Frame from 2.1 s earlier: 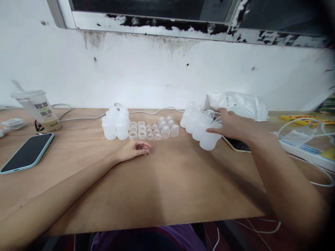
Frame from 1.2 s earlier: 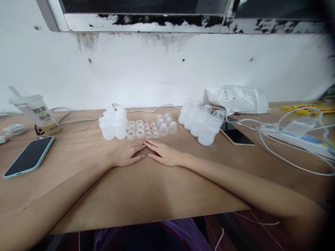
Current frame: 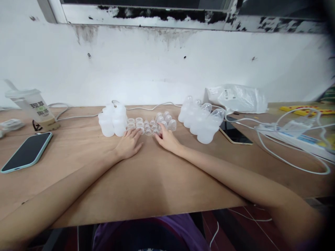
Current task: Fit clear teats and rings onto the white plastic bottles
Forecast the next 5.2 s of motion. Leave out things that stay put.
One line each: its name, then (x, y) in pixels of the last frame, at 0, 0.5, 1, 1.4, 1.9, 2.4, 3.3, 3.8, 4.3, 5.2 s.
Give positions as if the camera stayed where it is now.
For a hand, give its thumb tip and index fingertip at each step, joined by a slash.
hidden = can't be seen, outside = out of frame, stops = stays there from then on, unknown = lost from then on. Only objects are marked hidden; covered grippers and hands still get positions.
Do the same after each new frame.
clear screw ring: (140, 131) (140, 138) (140, 138) (142, 141) (140, 139) (141, 139) (141, 139) (144, 142) stops
clear silicone teat: (155, 131) (156, 134) (154, 143) (152, 144) (153, 135) (155, 132) (145, 136) (147, 138) (145, 138) (145, 140)
left hand: (142, 143)/(144, 133) (141, 141)/(143, 135) (142, 143)/(143, 137) (144, 145)/(142, 142) (141, 143)/(144, 133) (142, 144)/(143, 134) (143, 144)/(142, 136) (144, 145)/(150, 139) (142, 142)/(141, 139) (141, 143)/(142, 140)
right hand: (155, 135)/(155, 124) (158, 130)/(157, 131) (151, 147)/(149, 142) (152, 148)/(147, 144) (153, 140)/(149, 134) (156, 135)/(152, 130) (148, 142)/(142, 143) (148, 142)/(145, 133) (145, 142)/(143, 138) (148, 143)/(141, 138)

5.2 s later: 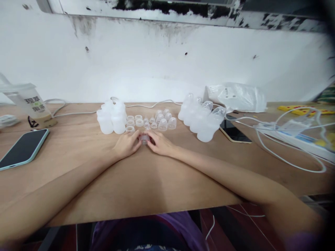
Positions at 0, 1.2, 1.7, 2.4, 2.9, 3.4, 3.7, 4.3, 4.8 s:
clear silicone teat: (144, 137) (145, 137) (145, 137) (144, 137) (144, 137) (144, 136) (145, 136) (150, 136) (150, 134)
left hand: (141, 141)/(141, 138) (142, 142)/(141, 138) (141, 141)/(141, 139) (142, 139)/(141, 137) (141, 139)/(141, 138) (142, 139)/(142, 137) (143, 141)/(142, 138) (133, 126)/(130, 116) (125, 121)/(117, 105)

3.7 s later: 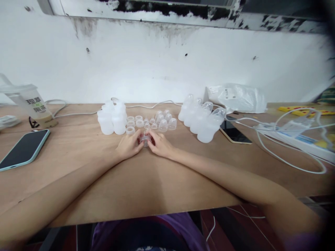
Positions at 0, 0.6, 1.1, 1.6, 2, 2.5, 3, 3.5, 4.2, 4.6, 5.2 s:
clear screw ring: (146, 142) (147, 138) (148, 136) (150, 132) (150, 130) (156, 129) (156, 127) (154, 126) (152, 133) stops
clear silicone teat: (146, 137) (150, 136) (151, 134) (152, 129) (152, 127) (158, 131) (159, 129) (158, 126) (156, 133) (157, 135) (159, 135)
white plastic bottle: (119, 123) (119, 123) (119, 122) (105, 145) (102, 146) (135, 126) (135, 127) (136, 128) (138, 133) stops
left hand: (143, 141)/(143, 138) (134, 126)/(131, 117) (125, 121)/(117, 106) (125, 133)/(118, 128) (116, 148)/(117, 137) (130, 124)/(133, 123) (131, 124)/(133, 124) (132, 125)/(134, 125) (136, 128)/(136, 130) (137, 131)/(134, 128) (138, 133)/(134, 127)
right hand: (149, 141)/(144, 137) (153, 137)/(141, 134) (149, 139)/(143, 133) (148, 136)/(145, 127) (153, 126)/(148, 125) (159, 126)/(157, 121) (159, 126)/(159, 121) (157, 129)/(156, 122) (155, 138)/(148, 134) (152, 136)/(150, 130) (152, 140)/(152, 130)

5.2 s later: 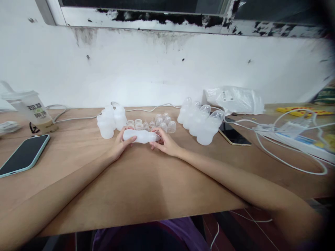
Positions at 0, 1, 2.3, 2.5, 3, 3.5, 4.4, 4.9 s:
clear screw ring: (153, 137) (151, 136) (154, 139) (153, 137) (143, 125) (144, 125) (151, 132) (154, 134)
clear silicone teat: (158, 138) (157, 137) (159, 138) (159, 135) (147, 122) (148, 122) (156, 129) (159, 133)
clear dome cap: (171, 127) (171, 127) (171, 127) (172, 125) (176, 127) (152, 139) (158, 129) (160, 132)
left hand: (137, 137)/(134, 131) (136, 136)/(133, 130) (140, 148)/(138, 137) (141, 148)/(142, 135) (135, 137)/(135, 131) (135, 137)/(135, 131) (139, 143)/(139, 134) (141, 145)/(140, 137)
right hand: (151, 143)/(151, 134) (150, 142)/(151, 129) (153, 142)/(152, 136) (170, 125)/(168, 118) (174, 129)/(178, 125) (154, 137)/(152, 136) (163, 129)/(159, 125) (156, 137)/(156, 130)

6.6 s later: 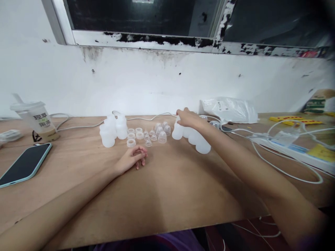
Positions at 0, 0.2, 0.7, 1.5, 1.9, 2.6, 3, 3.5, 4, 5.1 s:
clear screw ring: (131, 143) (131, 143) (131, 143) (131, 143) (131, 143) (131, 143) (133, 143) (145, 154) (140, 150) (141, 148)
left hand: (147, 153)/(146, 152) (148, 153)/(146, 152) (147, 154)/(146, 153) (145, 167)/(147, 150) (145, 166)/(148, 150) (143, 161)/(145, 154) (135, 151)/(136, 145) (144, 158)/(150, 149) (141, 153)/(144, 144) (141, 153)/(140, 143)
right hand: (180, 121)/(178, 115) (180, 120)/(177, 114) (179, 118)/(174, 110) (148, 164)/(145, 150) unknown

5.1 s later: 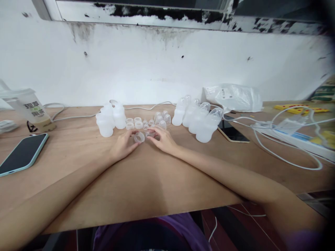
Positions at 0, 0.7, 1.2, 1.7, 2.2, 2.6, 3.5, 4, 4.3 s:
clear screw ring: (139, 137) (141, 139) (143, 141) (143, 141) (143, 144) (143, 144) (142, 141) stops
clear silicone teat: (150, 133) (145, 136) (145, 139) stops
left hand: (140, 142)/(139, 133) (141, 144)/(142, 131) (143, 147)/(147, 135) (140, 143)/(140, 140) stops
right hand: (149, 137)/(146, 130) (149, 139)/(140, 136) (145, 139)/(143, 132) (145, 141)/(142, 138) (145, 142)/(143, 140) (145, 143)/(142, 141) (145, 145)/(140, 138) stops

